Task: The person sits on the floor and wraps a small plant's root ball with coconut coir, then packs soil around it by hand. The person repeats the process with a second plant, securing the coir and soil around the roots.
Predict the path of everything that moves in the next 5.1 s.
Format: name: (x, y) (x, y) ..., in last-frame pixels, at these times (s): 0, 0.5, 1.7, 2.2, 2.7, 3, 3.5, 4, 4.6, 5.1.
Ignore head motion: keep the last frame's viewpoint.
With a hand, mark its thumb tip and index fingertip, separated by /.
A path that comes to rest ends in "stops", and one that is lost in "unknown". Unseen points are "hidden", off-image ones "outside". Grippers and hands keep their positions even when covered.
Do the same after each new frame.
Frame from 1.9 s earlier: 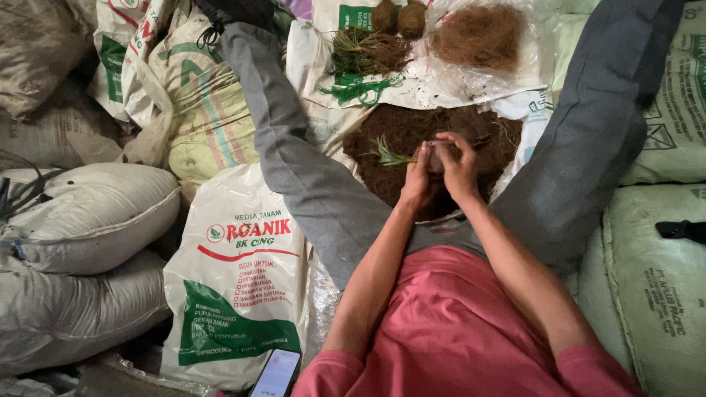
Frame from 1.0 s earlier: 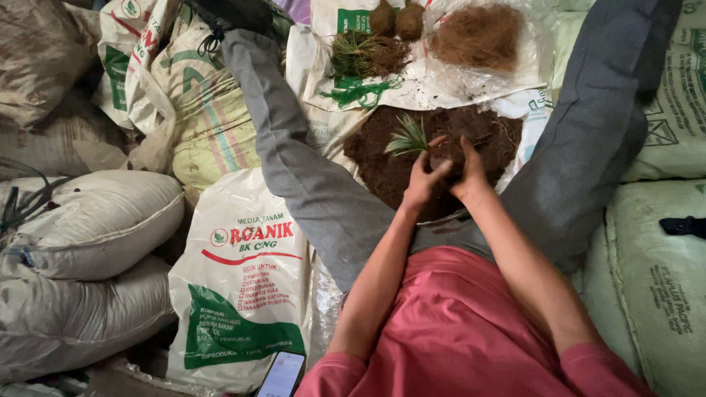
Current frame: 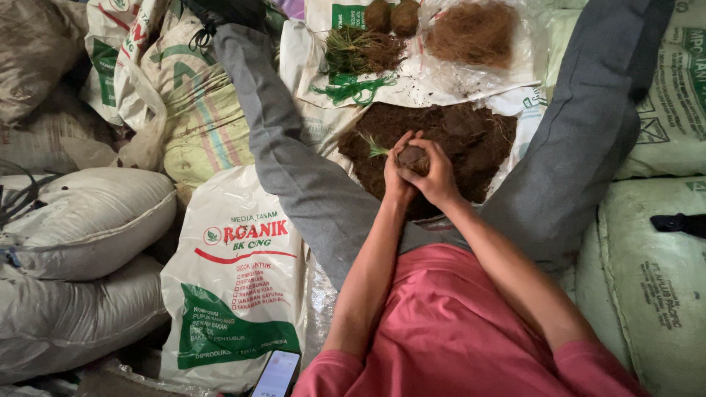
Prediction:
soil ball with small green plant: (414, 161) (416, 166) (427, 159) (433, 161) (435, 162) (437, 161) (432, 163) (427, 164) (427, 160) (434, 155)
left hand: (397, 147)/(411, 132) (396, 153)/(415, 148) (419, 144)/(427, 140) (429, 147)/(426, 138) (433, 150)/(432, 139) (436, 151)/(433, 137) (414, 152)/(427, 150) (409, 151)/(427, 138) (405, 147)/(420, 136) (443, 159)/(421, 127)
right hand: (400, 171)/(413, 145) (401, 165)/(404, 154) (428, 147)/(426, 141) (441, 144)/(435, 144) (445, 147)/(434, 147) (448, 146)/(437, 146) (430, 151)/(428, 149) (421, 158)/(426, 150) (415, 156)/(426, 144) (449, 135)/(438, 141)

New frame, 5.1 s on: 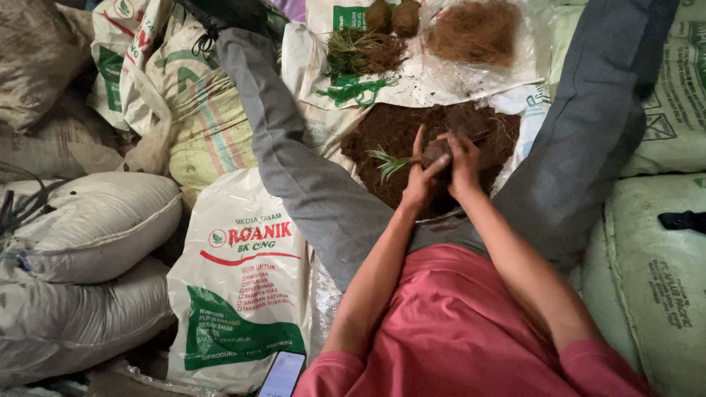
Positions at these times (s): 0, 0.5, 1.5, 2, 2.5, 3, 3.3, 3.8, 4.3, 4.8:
left hand: (445, 159)/(423, 127) (429, 146)/(430, 135) (408, 144)/(421, 143) (411, 147)/(423, 143) (412, 147)/(434, 137) (417, 145)/(435, 135) (429, 145)/(435, 137) (425, 146)/(432, 133) (414, 145)/(425, 128) (418, 146)/(427, 129)
right hand: (451, 134)/(441, 141) (438, 144)/(433, 138) (420, 158)/(417, 150) (431, 147)/(423, 142) (447, 141)/(443, 134) (446, 142)/(443, 140) (447, 144)/(444, 137) (441, 151)/(441, 137) stops

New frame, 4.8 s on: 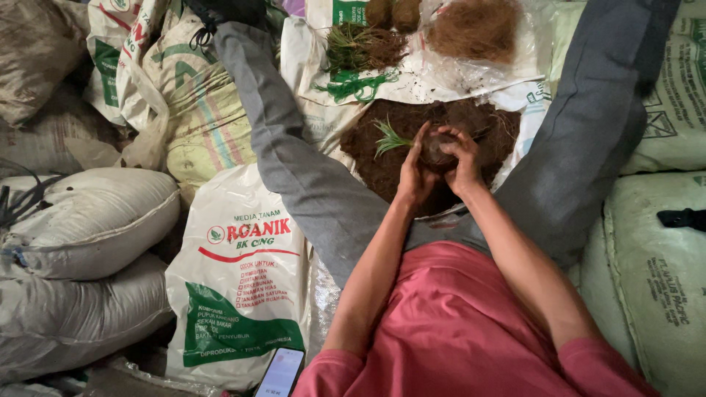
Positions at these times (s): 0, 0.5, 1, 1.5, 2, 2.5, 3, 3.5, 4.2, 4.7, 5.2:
right hand: (447, 148)/(444, 132) (441, 156)/(436, 139) (430, 164)/(427, 145) (435, 142)/(432, 133) (430, 152)/(427, 134) (427, 158)/(429, 129) (445, 136)/(436, 129) (422, 152)/(424, 128) (424, 152)/(422, 138) (427, 144)/(424, 142) (429, 147)/(425, 142)

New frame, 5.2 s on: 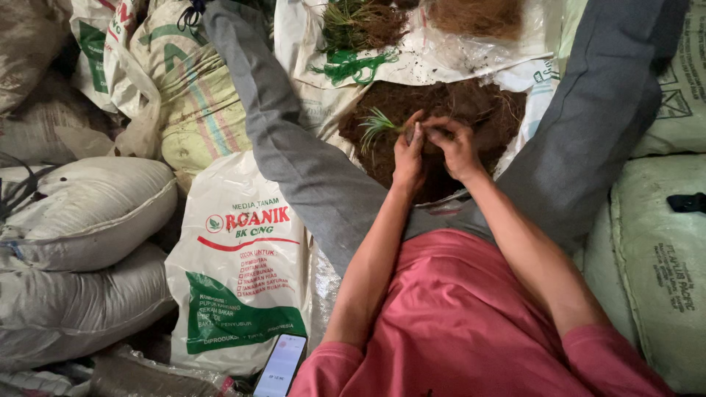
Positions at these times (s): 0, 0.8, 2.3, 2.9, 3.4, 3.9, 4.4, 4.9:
right hand: (429, 132)/(425, 128) (426, 134)/(424, 114) (422, 130)/(419, 122) (424, 128)/(425, 117) (420, 134)/(424, 120) (420, 136)/(420, 124) (437, 125)/(435, 120) (432, 126)/(431, 114)

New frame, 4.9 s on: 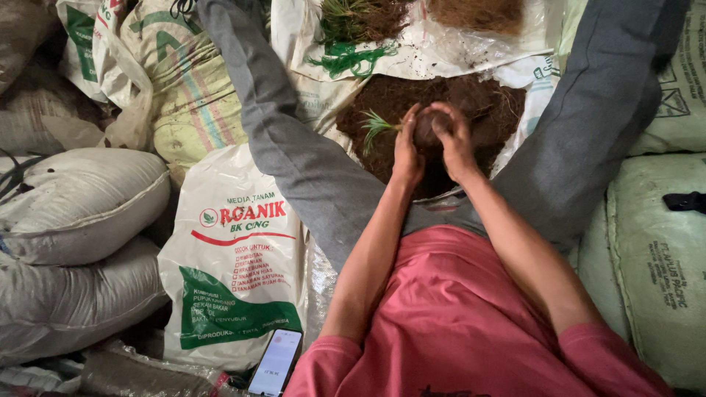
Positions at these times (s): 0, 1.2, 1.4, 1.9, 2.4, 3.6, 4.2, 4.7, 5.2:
soil ball with small green plant: (432, 128) (440, 127) (441, 131) (441, 131) (443, 130) (441, 128) (440, 124) (446, 126) (448, 126)
left hand: (410, 119)/(419, 105) (428, 123)/(425, 102) (432, 124)/(424, 104) (429, 128)/(435, 112) (428, 118)/(439, 125) (431, 132)/(437, 117) (441, 133)/(422, 109) (447, 135)/(439, 111) (442, 136)/(438, 118)
right hand: (434, 121)/(433, 108) (441, 117)/(441, 110) (449, 114)/(445, 114) (442, 118)/(441, 117) (443, 117)/(446, 112) (455, 113)/(450, 102) (454, 115)/(456, 112) (463, 109)/(468, 99) (471, 103)/(461, 100)

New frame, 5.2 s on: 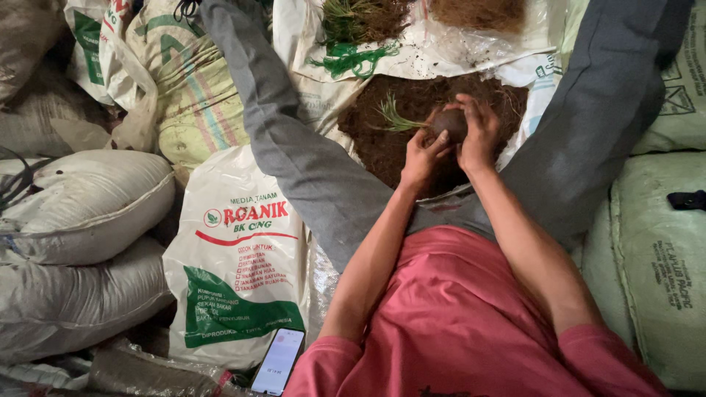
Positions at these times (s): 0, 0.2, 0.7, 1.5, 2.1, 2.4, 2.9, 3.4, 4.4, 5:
soil ball with small green plant: (448, 126) (444, 127) (440, 127) (434, 128) (432, 129) (426, 132) stops
left hand: (443, 136)/(438, 118) (439, 124)/(439, 131) (422, 121)/(432, 128) (423, 124)/(429, 111) (418, 124)/(423, 107) (408, 126)/(417, 108) (414, 128)/(417, 116) (403, 129)/(417, 113) (402, 131)/(411, 118) (405, 124)/(419, 119)
right hand: (470, 103)/(460, 100) (465, 104)/(461, 97) (433, 127)/(433, 111) (437, 118)/(435, 109) (426, 123)/(431, 109) (408, 149)/(425, 111) (414, 150)/(431, 101) (410, 145)/(424, 112) (406, 155)/(438, 107) (407, 152)/(429, 118)

